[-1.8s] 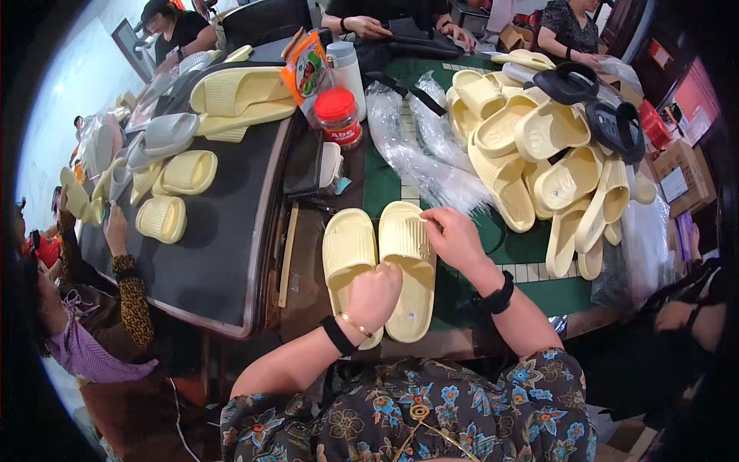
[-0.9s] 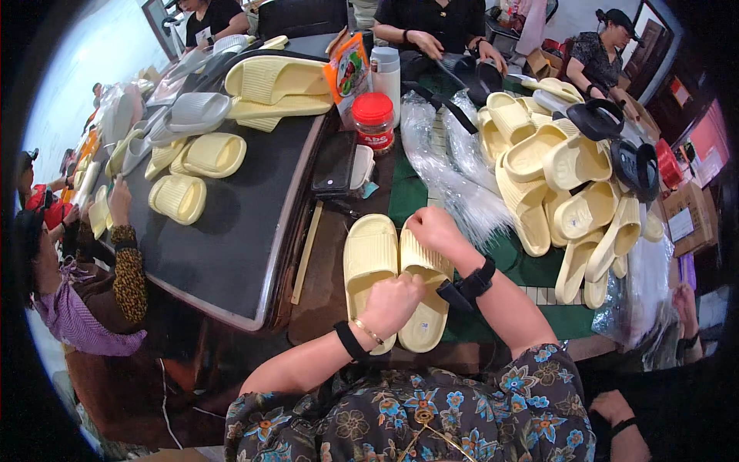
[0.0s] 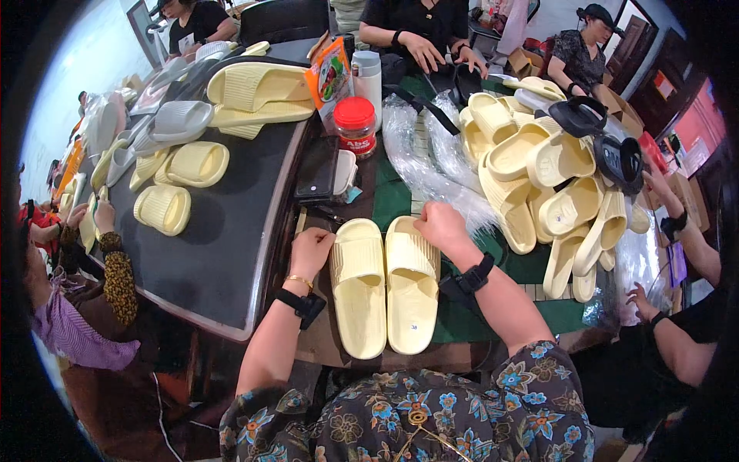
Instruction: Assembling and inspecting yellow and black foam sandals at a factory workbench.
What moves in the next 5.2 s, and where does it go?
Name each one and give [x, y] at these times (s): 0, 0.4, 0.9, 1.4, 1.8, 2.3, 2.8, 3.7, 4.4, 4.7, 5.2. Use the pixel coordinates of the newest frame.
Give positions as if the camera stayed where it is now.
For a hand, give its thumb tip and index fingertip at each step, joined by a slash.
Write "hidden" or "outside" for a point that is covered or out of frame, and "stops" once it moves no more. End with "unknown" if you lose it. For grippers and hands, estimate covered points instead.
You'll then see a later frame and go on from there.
thin clear plastic tie: [387, 263] [386, 232] [381, 232] [381, 235] stops
left hand: [331, 235]/[325, 234] [350, 232]/[349, 230] [372, 239]/[369, 237] [374, 241]/[370, 238] stops
right hand: [418, 223]/[425, 219] [406, 216]/[403, 213] [390, 233]/[386, 223] [390, 234]/[388, 231] [390, 233]/[387, 231] [389, 234]/[386, 228] [389, 236]/[387, 230] [390, 237]/[391, 232] stops

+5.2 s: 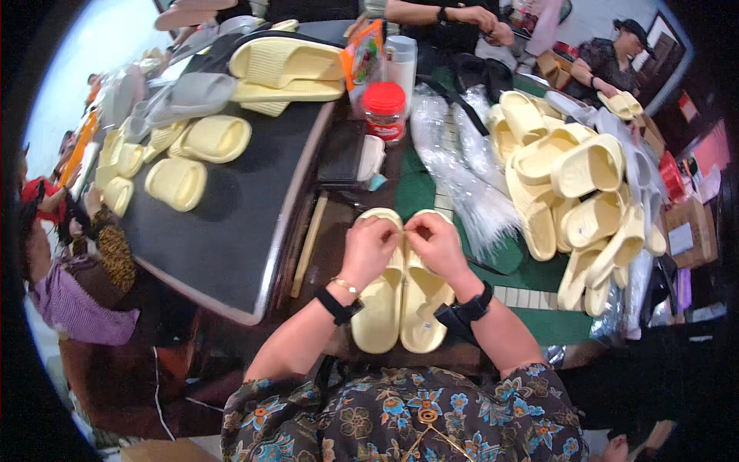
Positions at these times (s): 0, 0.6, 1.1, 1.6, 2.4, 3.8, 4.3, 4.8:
yellow foam sandal: [378, 293] [378, 293] [378, 293] [641, 115] [616, 129] stops
yellow foam sandal: [425, 289] [430, 286] [454, 272] [647, 153] [641, 167] stops
yellow foam sandal: [182, 185] [182, 185] [183, 182] [185, 181] [372, 313] [387, 282] [406, 278] [406, 278]
yellow foam sandal: [158, 179] [158, 179] [160, 176] [160, 177] [436, 244] [433, 283] stops
thin clear plastic tie: hidden hidden hidden hidden hidden hidden [486, 258] [478, 307]
left hand: [395, 236]/[393, 233] [328, 201]/[306, 167] [178, 188]/[178, 183] [184, 194]/[177, 183] [328, 309]/[332, 282] [367, 283]/[358, 247] [406, 288]/[410, 264] [471, 295]/[478, 284]
right hand: [410, 233]/[411, 229] [429, 238]/[431, 212] [466, 253]/[467, 207] [676, 148]/[694, 141] [467, 235]/[451, 221] [458, 279]/[466, 262] [493, 268]/[496, 271] [489, 319]/[488, 322]

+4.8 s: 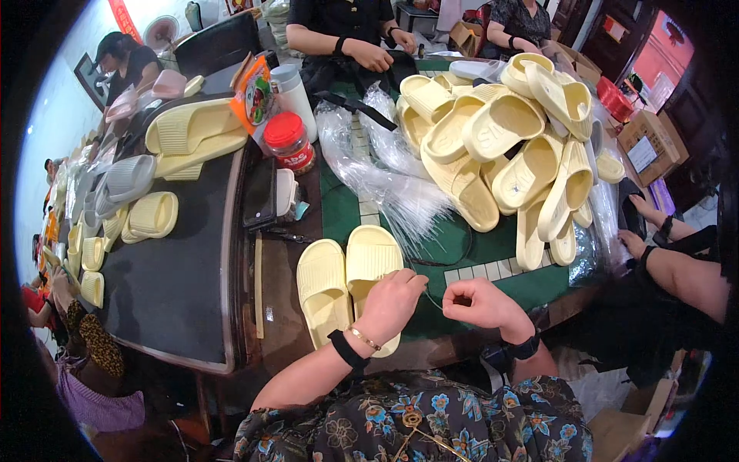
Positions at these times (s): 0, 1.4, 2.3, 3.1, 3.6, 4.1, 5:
thin clear plastic tie: [432, 298] [361, 289] [356, 340] [358, 320] [346, 290] [351, 275] [335, 230]
left hand: [420, 289]/[424, 276] [299, 341]/[311, 350] [316, 316]/[326, 328] [329, 304]/[317, 308] [321, 301]/[313, 291] [296, 249]/[286, 255] [327, 245]/[323, 245]
right hand: [447, 306]/[448, 309] [422, 229]/[413, 217] [397, 360]/[403, 357] [394, 338]/[406, 341] [376, 300]/[373, 282] [398, 244]/[402, 241] [373, 301]/[370, 280]

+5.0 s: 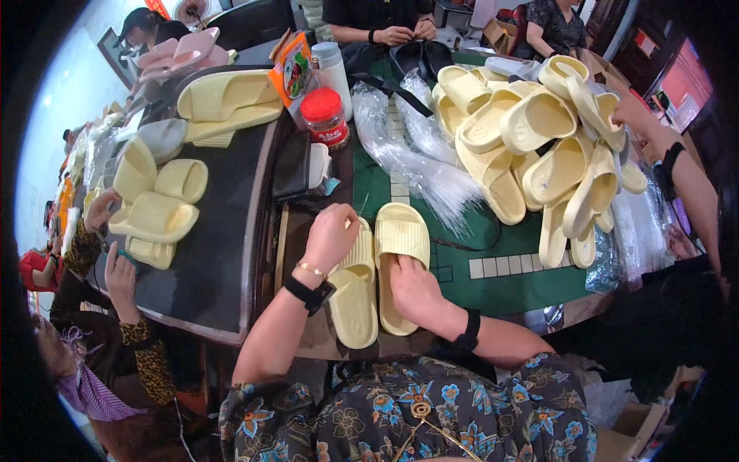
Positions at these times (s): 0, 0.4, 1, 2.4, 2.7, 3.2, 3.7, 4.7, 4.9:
yellow foam sandal: [353, 283] [353, 283] [353, 283] [353, 283] [353, 283] [353, 283] [353, 283] [353, 283] [468, 157]
yellow foam sandal: [402, 260] [402, 260] [402, 260] [402, 260] [402, 260] [402, 260] [402, 260] [427, 261] [556, 139]
yellow foam sandal: [155, 217] [155, 217] [155, 217] [155, 217] [155, 217] [155, 217] [155, 217] [151, 213] [168, 196]
thin clear plastic tie: [365, 208] [374, 215] [379, 215] [385, 226] [385, 227] [383, 232] [383, 231] hidden hidden
left hand: [355, 222]/[351, 223] [363, 219]/[362, 219] [364, 223]/[364, 219] [377, 232]/[377, 234] [377, 232]/[377, 232] [377, 235]/[376, 236] [379, 239]/[379, 237] [182, 213]/[162, 206] [189, 207]/[162, 210]
right hand: [396, 282]/[395, 261] [398, 283]/[392, 255] [401, 278]/[397, 262] [393, 223]/[392, 227] [392, 225]/[391, 229] [388, 231]/[389, 234] [388, 235]/[390, 235] [445, 234]/[425, 201] [534, 148]/[536, 112]

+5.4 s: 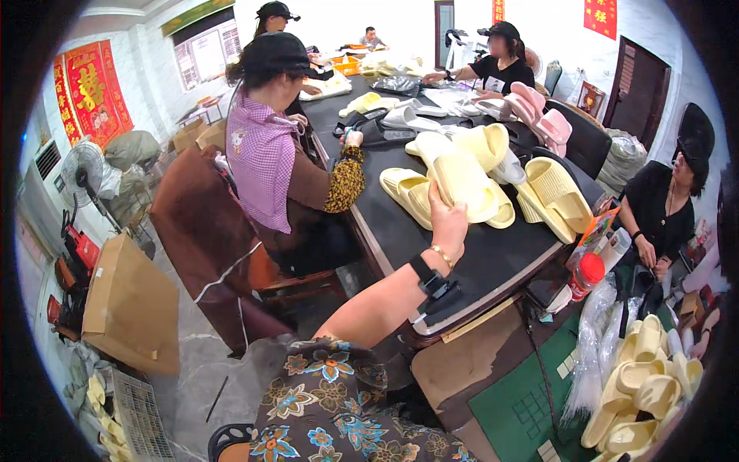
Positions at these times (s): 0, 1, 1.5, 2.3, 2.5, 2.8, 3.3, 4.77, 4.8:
yellow foam sandal: [650, 380] [687, 372] [687, 372] [687, 372] [687, 372] [687, 372] [687, 372] hidden hidden
yellow foam sandal: [464, 185] [559, 401] [560, 404] [534, 417] [557, 411] [570, 417] [547, 415] [547, 409] [547, 409]
yellow foam sandal: [479, 148] [496, 440] [513, 407] [501, 415] [509, 413] [520, 392] [502, 392] [523, 383] [523, 383]
left hand: [460, 200]/[433, 178] [521, 374]/[544, 338] [504, 377]/[511, 352] [504, 412]/[515, 361] [517, 406]/[531, 360] [503, 350]/[504, 328] [497, 382]/[513, 340] [533, 431]/[548, 425] [534, 436]/[550, 431]
right hand: [655, 390]/[669, 379] [560, 427]/[570, 417] [558, 433]/[566, 417] [546, 425]/[553, 415] [568, 429]/[581, 416] [583, 426]/[590, 420] [559, 425]/[571, 414] [547, 451]/[546, 451] [543, 454]/[542, 454]

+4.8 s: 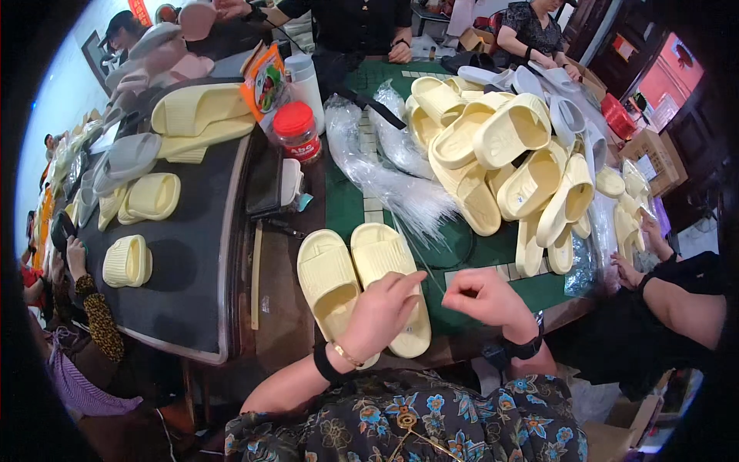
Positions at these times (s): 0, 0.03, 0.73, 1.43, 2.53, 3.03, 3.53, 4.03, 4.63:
thin clear plastic tie: [428, 273] [430, 278] [405, 258] [383, 266] [379, 340] [355, 296] [349, 284] [349, 283] [340, 273]
left hand: [411, 297]/[417, 279] [418, 299]/[426, 281] [414, 300]/[416, 293] [358, 319]/[363, 319] [338, 331]/[337, 346] [330, 303]/[327, 315] [301, 257]/[304, 252] [309, 252]/[307, 252] [313, 240]/[310, 237]
right hand: [449, 295]/[451, 293] [448, 303]/[449, 300] [391, 224]/[383, 219] [408, 203]/[402, 193] [417, 351]/[428, 351] [378, 299]/[388, 300] [381, 294]/[389, 294] stops

